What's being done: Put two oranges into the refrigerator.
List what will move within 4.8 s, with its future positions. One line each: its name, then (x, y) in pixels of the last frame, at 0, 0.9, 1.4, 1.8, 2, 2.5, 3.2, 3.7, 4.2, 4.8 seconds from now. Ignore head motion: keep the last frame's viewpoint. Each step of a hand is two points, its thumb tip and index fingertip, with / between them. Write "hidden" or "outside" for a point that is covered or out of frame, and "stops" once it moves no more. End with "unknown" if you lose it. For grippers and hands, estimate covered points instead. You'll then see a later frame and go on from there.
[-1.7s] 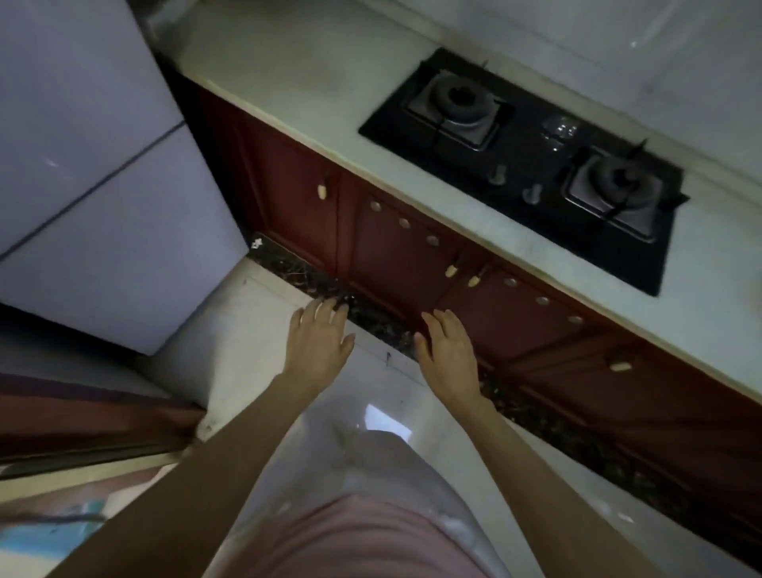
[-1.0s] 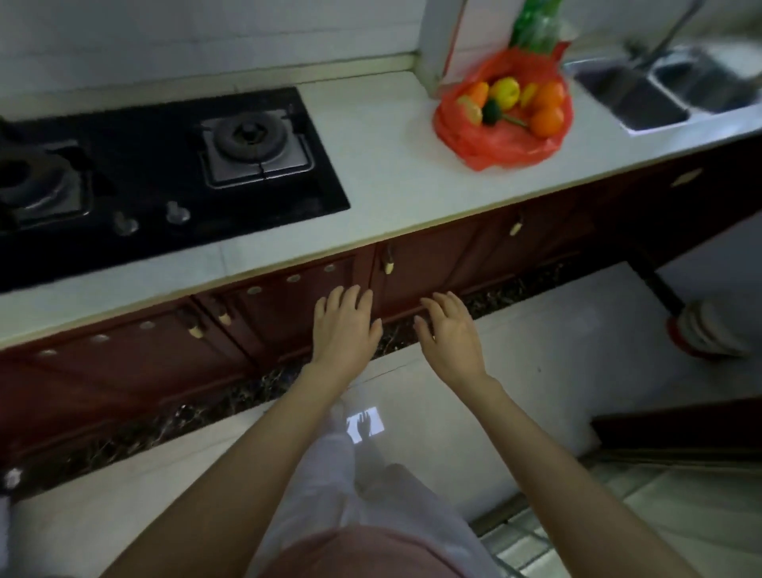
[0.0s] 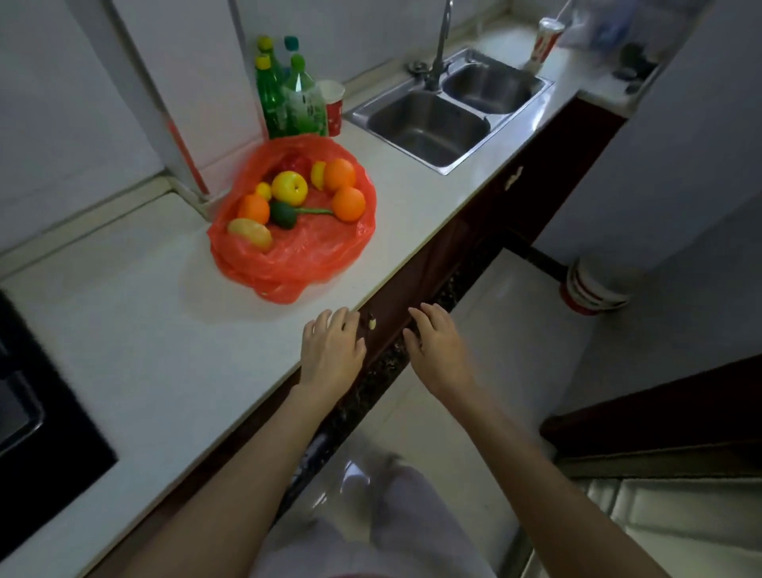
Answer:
orange: (349, 204) (349, 204) (349, 204) (352, 202) (346, 205) (329, 223) (308, 258) (338, 485) outside hidden
orange: (339, 175) (339, 175) (339, 175) (339, 175) (339, 181) (336, 203) (323, 212) (324, 391) outside hidden
left hand: (360, 340)/(354, 317) (336, 237)/(320, 220) (365, 208)/(338, 192) (367, 204)/(337, 189) (365, 208)/(333, 195) (349, 223)/(312, 213) (328, 246)/(286, 252) (354, 456)/(315, 507) outside unknown
right hand: (408, 330)/(416, 311) (362, 206)/(361, 191) (360, 171)/(351, 159) (366, 178)/(352, 164) (360, 178)/(343, 163) (345, 204)/(320, 190) (336, 213)/(308, 196) (350, 401)/(301, 393) outside unknown

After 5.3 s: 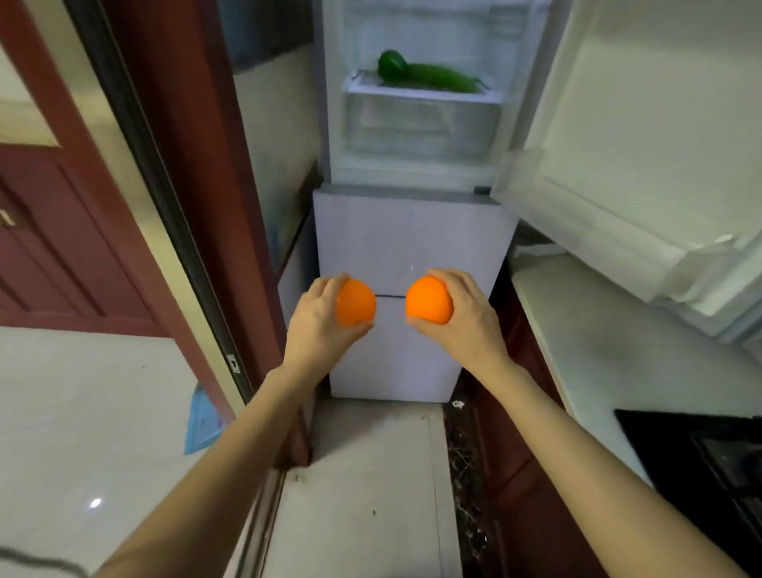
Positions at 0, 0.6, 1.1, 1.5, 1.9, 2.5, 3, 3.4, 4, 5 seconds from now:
orange: (354, 304) (392, 87) outside outside outside outside outside outside outside outside
orange: (429, 301) (453, 93) outside outside outside outside outside stops
left hand: (371, 321)/(345, 273) (404, 110)/(387, 64) (425, 5)/outside outside outside outside outside outside outside (382, 93)/(378, 86)
right hand: (410, 321)/(431, 272) (435, 111)/(458, 68) outside outside outside outside outside outside outside (425, 80)/(429, 78)

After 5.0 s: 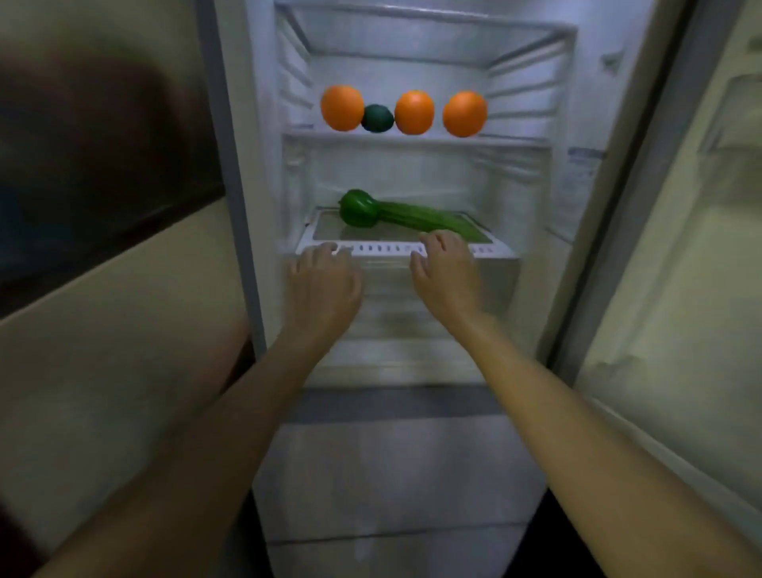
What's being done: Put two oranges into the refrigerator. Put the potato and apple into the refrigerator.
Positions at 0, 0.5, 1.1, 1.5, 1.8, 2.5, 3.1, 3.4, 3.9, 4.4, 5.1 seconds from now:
left hand: (349, 273)/(342, 259) (396, 525)/(394, 485) outside unknown
right hand: (419, 253)/(423, 246) (490, 546)/(499, 522) outside unknown

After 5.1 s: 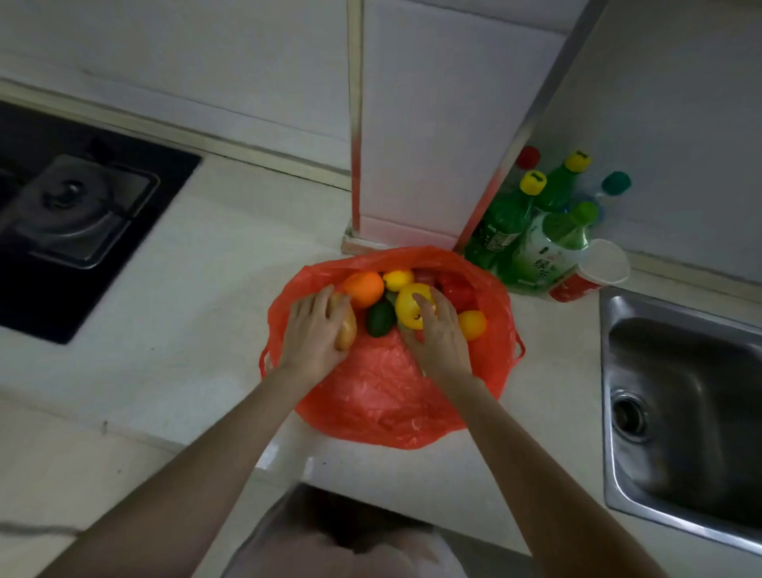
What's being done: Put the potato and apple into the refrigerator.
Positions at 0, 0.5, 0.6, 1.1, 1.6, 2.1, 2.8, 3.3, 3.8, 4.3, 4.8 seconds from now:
potato: (342, 328) (321, 346) (307, 348) (95, 416) outside outside outside hidden hidden hidden hidden
yellow apple: (414, 305) (414, 306) (411, 306) (185, 361) outside outside outside hidden hidden hidden hidden
left hand: (340, 357)/(344, 298) (337, 374)/(313, 314) (326, 376)/(296, 317) (136, 433)/(66, 388) outside outside outside unknown
right hand: (405, 331)/(418, 299) (406, 324)/(415, 290) (403, 325)/(411, 287) (196, 392)/(180, 332) outside outside outside unknown

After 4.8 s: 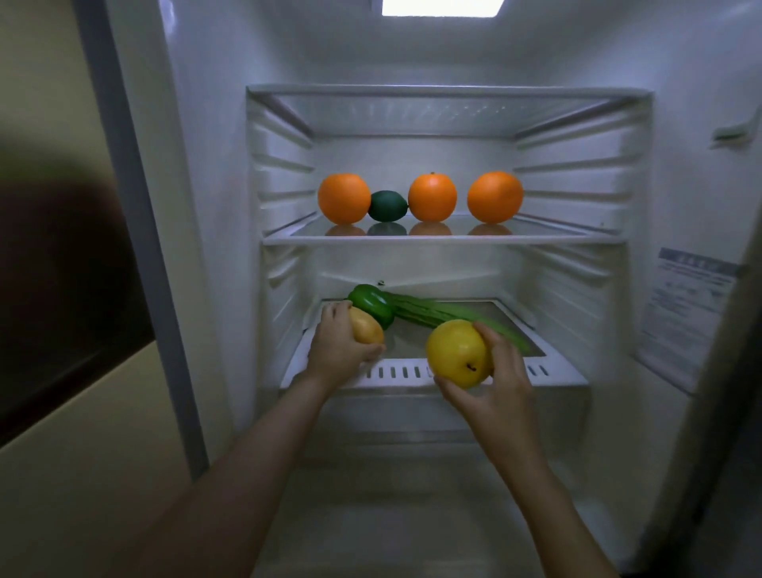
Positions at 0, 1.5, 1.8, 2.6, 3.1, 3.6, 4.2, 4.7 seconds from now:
yellow apple: (460, 353) (397, 195) (403, 192) (388, 198) (395, 196) (399, 208) hidden hidden
left hand: (384, 347)/(353, 304) (345, 306)/(330, 278) (356, 310)/(342, 273) (359, 347)/(343, 311) (354, 353)/(336, 318) (344, 438)/(330, 396) outside unknown
right hand: (437, 377)/(470, 323) (374, 209)/(394, 159) (379, 219)/(402, 155) (375, 222)/(394, 156) (382, 221)/(404, 160) (383, 337)/(388, 307) outside unknown

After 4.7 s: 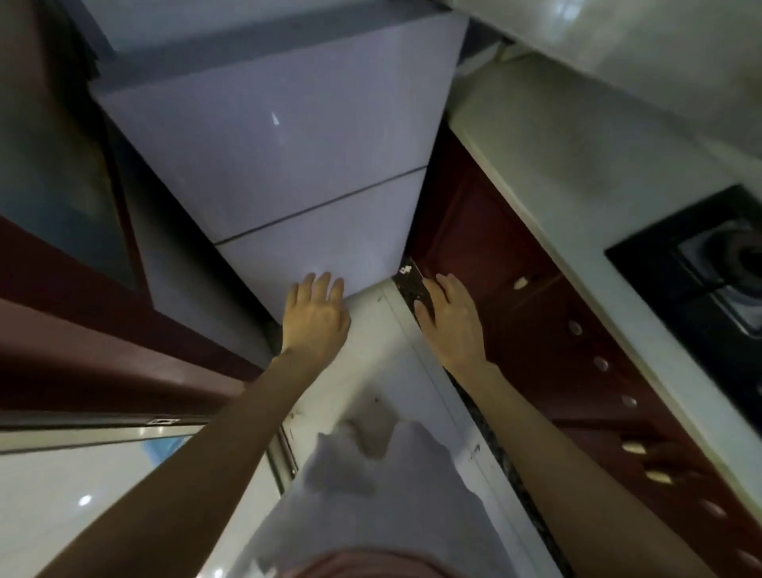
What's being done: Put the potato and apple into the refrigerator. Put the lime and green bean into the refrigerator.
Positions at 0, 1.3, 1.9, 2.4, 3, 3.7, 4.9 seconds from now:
left hand: (337, 316)/(332, 289) outside outside outside outside outside outside
right hand: (422, 301)/(430, 287) outside outside outside outside outside outside

